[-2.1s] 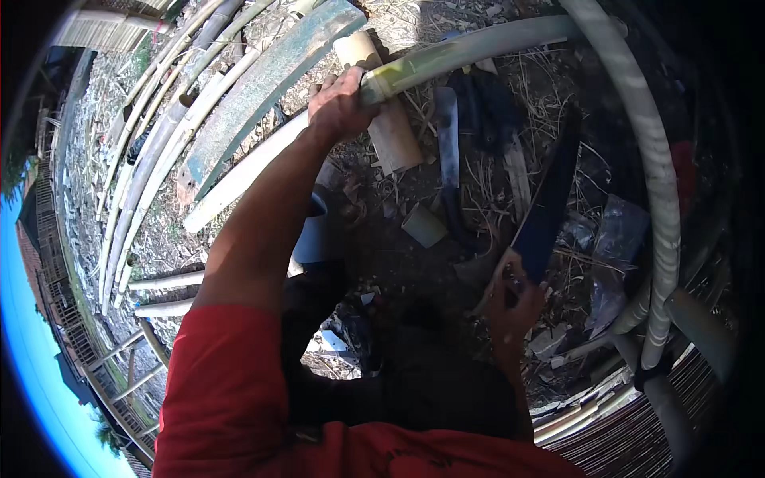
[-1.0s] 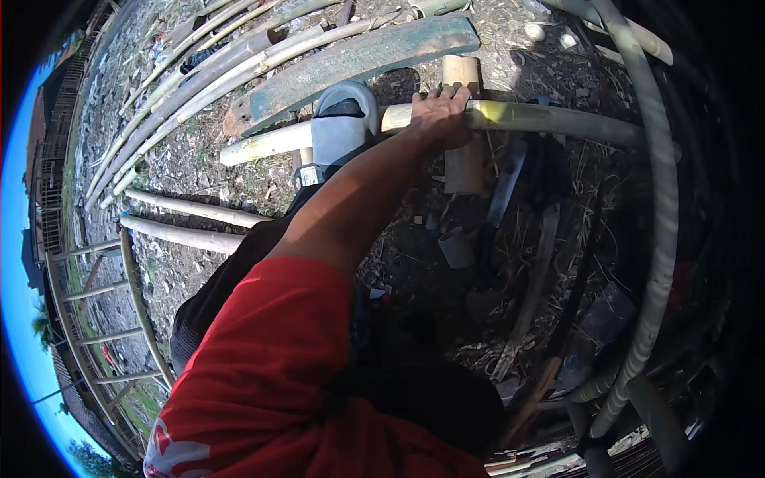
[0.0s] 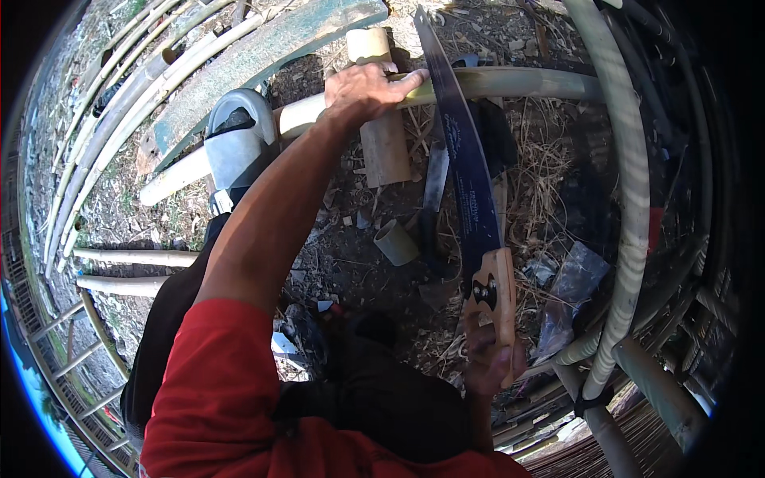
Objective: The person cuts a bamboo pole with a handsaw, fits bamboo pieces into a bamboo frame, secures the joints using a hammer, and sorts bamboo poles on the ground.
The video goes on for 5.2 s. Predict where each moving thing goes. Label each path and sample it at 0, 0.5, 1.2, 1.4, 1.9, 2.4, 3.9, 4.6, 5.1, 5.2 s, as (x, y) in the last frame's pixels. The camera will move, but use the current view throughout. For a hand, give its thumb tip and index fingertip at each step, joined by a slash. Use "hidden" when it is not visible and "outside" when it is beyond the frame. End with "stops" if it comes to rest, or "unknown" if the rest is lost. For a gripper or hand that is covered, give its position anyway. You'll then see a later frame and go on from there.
handsaw with wooden handle: (476, 209) (475, 201) (475, 103) (462, 98) (465, 135) (466, 100) (464, 169) (477, 115) (470, 160) (476, 221)
pale green bamboo pole: (377, 93) (372, 95) (363, 104) (347, 107) (353, 119) (368, 92) (369, 89) (383, 87) (371, 84) (381, 83)
left hand: (425, 78)/(379, 75) (420, 75)/(382, 64) (415, 98)/(408, 79) (404, 83)/(396, 79) (413, 106)/(407, 82) (402, 105)/(384, 70) (388, 99)/(371, 76) (404, 102)/(393, 77) (395, 99)/(374, 72) (392, 93)/(372, 67)
right hand: (511, 347)/(484, 328) (501, 331)/(478, 321) (533, 200)/(512, 196) (519, 208)/(498, 201) (523, 228)/(499, 214) (527, 169)/(495, 186) (502, 269)/(471, 273) (508, 164)/(473, 180) (495, 251)/(467, 259) (506, 337)/(477, 326)

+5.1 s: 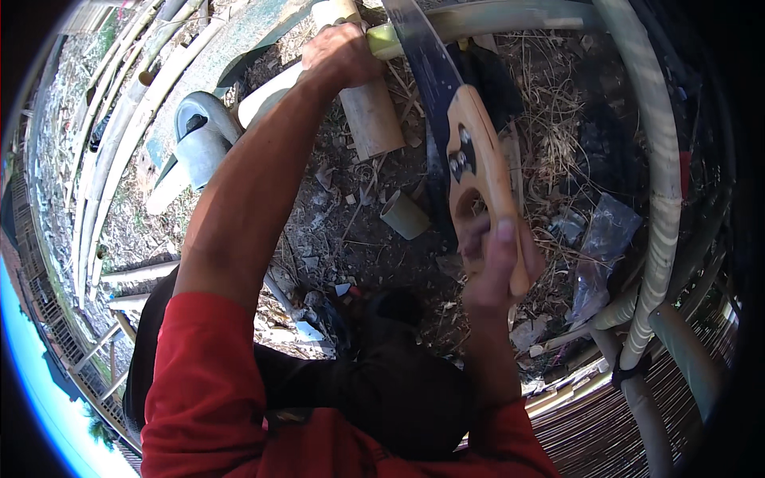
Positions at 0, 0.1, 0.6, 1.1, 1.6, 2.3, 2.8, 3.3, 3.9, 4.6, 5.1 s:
handsaw with wooden handle: (460, 114) (481, 185) (465, 123) (437, 110) (447, 147) (443, 51) (419, 85) (445, 146) (467, 115) (451, 121) (351, 9)
pale green bamboo pole: (347, 53) (358, 49) (347, 49) (341, 41) (338, 40) (350, 35) (333, 28) (331, 28) (325, 26) (337, 33) (312, 37)
left hand: (376, 63)/(348, 39) (371, 57)/(345, 35) (373, 56)/(347, 35) (371, 55)/(345, 35) (365, 48)/(349, 31) (380, 54)/(359, 28) (356, 50)/(355, 37) (358, 54)/(347, 29) (350, 43)/(335, 19) (354, 42)/(339, 24) (333, 26)/(339, 18)
right hand: (506, 221)/(475, 231) (525, 323)/(494, 309) (493, 230)/(475, 231) (441, 193)/(436, 202) (478, 269)/(466, 265) (454, 119)/(438, 124) (419, 167)/(432, 188) (473, 251)/(460, 239) (511, 222)/(488, 240) (507, 221)/(471, 237) (443, 27)/(424, 72)

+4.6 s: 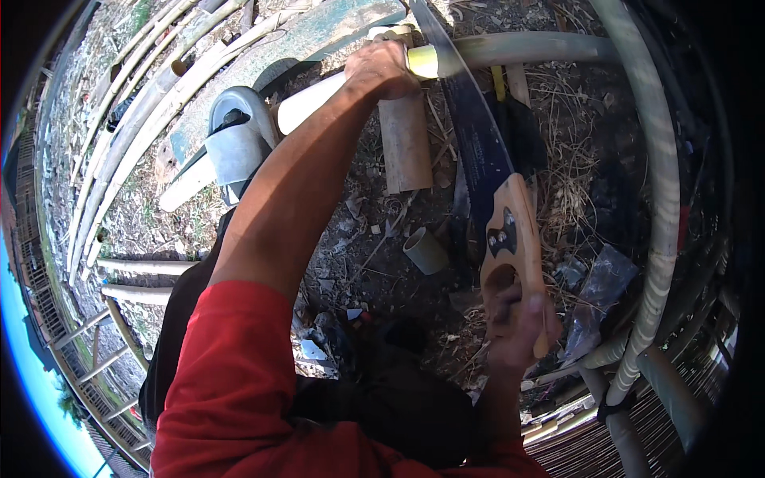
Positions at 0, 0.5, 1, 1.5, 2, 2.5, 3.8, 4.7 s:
handsaw with wooden handle: (496, 179) (425, 56) (473, 187) (507, 286) (488, 211) (488, 195) (494, 143) (482, 128)
pale green bamboo pole: (388, 67) (361, 65) (350, 59) (402, 63) (389, 67) (381, 72) (385, 75) (379, 84)
left hand: (404, 79)/(390, 58) (383, 58)/(390, 51) (381, 39)/(379, 48) (421, 93)/(380, 31) (386, 100)/(368, 51) (360, 104)/(370, 56) (374, 102)/(371, 55) (425, 72)/(375, 45)
right hand: (533, 272)/(498, 282) (505, 95)/(480, 130) (541, 307)/(506, 310) (510, 411)/(498, 388) (492, 311)/(492, 309) (498, 290)/(496, 291) (513, 237)/(504, 247) (518, 240)/(507, 234)

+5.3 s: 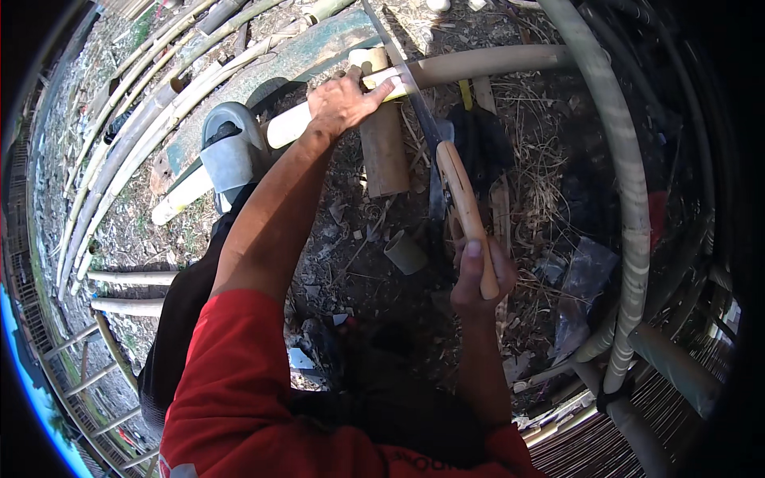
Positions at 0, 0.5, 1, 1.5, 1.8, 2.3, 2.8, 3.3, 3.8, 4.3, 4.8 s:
handsaw with wooden handle: (442, 153) (440, 158) (437, 159) (468, 180) (461, 183) (463, 170) (446, 108) (435, 105) (451, 187) (441, 120) (433, 115)
pale green bamboo pole: (359, 96) (364, 99) (353, 89) (357, 91) (356, 89) (349, 89) (359, 95) (345, 95) (341, 94) (354, 101) (348, 93)
left hand: (392, 86)/(355, 72) (397, 90)/(361, 77) (388, 80)/(351, 76) (388, 83)/(352, 78) (378, 74)/(349, 75) (358, 64)/(337, 77) (362, 73)/(344, 77) (352, 74)/(335, 79) (354, 70)/(337, 77) (369, 88)/(350, 84) (347, 85)/(338, 82)
right hand: (471, 242)/(465, 250) (468, 253)/(459, 251) (470, 259)/(464, 258) (514, 266)/(485, 269) (506, 262)/(479, 270) (514, 241)/(482, 252) (492, 170)/(470, 192) (478, 171)/(455, 195) (512, 263)/(476, 266) (487, 197)/(464, 217) (466, 194)/(447, 210)

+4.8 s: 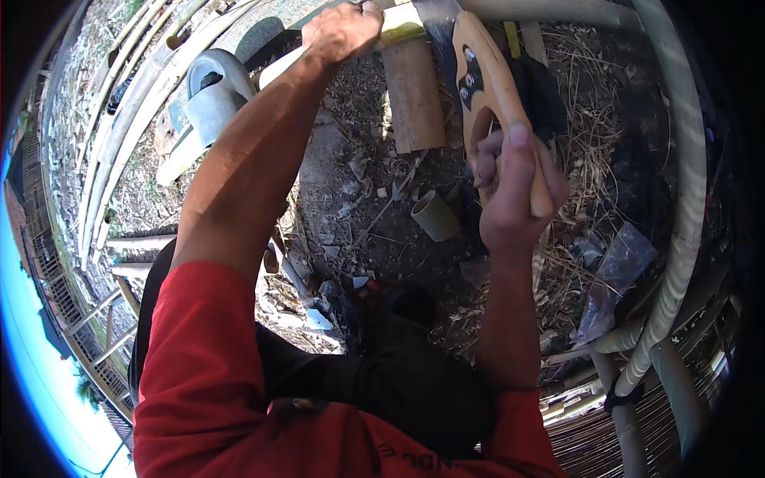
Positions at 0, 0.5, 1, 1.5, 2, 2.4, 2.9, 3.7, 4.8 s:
handsaw with wooden handle: (472, 60) (476, 167) (463, 64) (461, 108) (475, 148) (547, 228) (518, 206) (486, 240) (483, 202)
pale green bamboo pole: (359, 30) (347, 30) (354, 32) (335, 30) (271, 70) (280, 85) (259, 64) (271, 90) (271, 88)
left hand: (357, 20)/(346, 18) (360, 5)/(340, 7) (368, 8)/(352, 6) (351, 2)/(343, 4) (355, 6)/(337, 14) (391, 66)/(353, 25) (323, 44)/outside (384, 43)/(340, 29) (399, 51)/(361, 40)
right hand: (512, 170)/(484, 183) (509, 290)/(487, 270) (499, 164)/(474, 169) (495, 212)/(468, 210) (516, 282)/(491, 265) (525, 321)/(527, 301) (490, 309)/(500, 298) (498, 334)/(498, 318) (513, 326)/(509, 306)

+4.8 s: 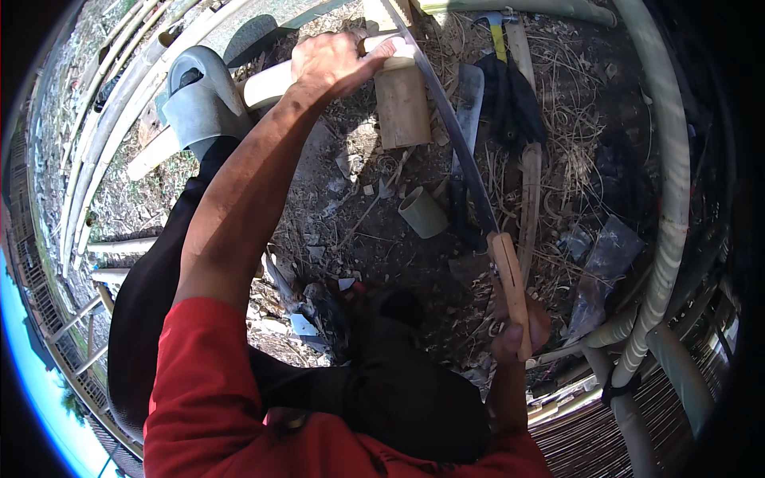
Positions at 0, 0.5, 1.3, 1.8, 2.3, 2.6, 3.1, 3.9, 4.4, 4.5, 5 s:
handsaw with wooden handle: (476, 191) (484, 170) (466, 148) (523, 106) (466, 126) (479, 141) (454, 84) (430, 54) (426, 60) (438, 96) (496, 99)
pale green bamboo pole: (269, 84) (268, 82) (257, 85) (261, 88) (263, 84) (262, 86) (259, 88) (261, 89) (256, 89) (255, 88) (252, 84)
left hand: (394, 49)/(357, 41) (379, 45)/(349, 39) (393, 81)/(356, 44) (386, 51)/(351, 46) (383, 44)/(351, 44) (381, 47)/(348, 43) (386, 46)/(352, 49) (385, 48)/(355, 54) (367, 35)/(342, 47) (361, 31)/(333, 55) (341, 36)/(325, 46)
right hand: (513, 314)/(506, 297) (516, 265)/(505, 252) (513, 245)/(498, 239) (552, 236)/(535, 226) (516, 225)/(503, 212) (553, 262)/(536, 243) (518, 169)/(507, 177) (484, 135)/(472, 139) (464, 137)/(458, 137) (484, 185)/(470, 178) (536, 204)/(506, 199)

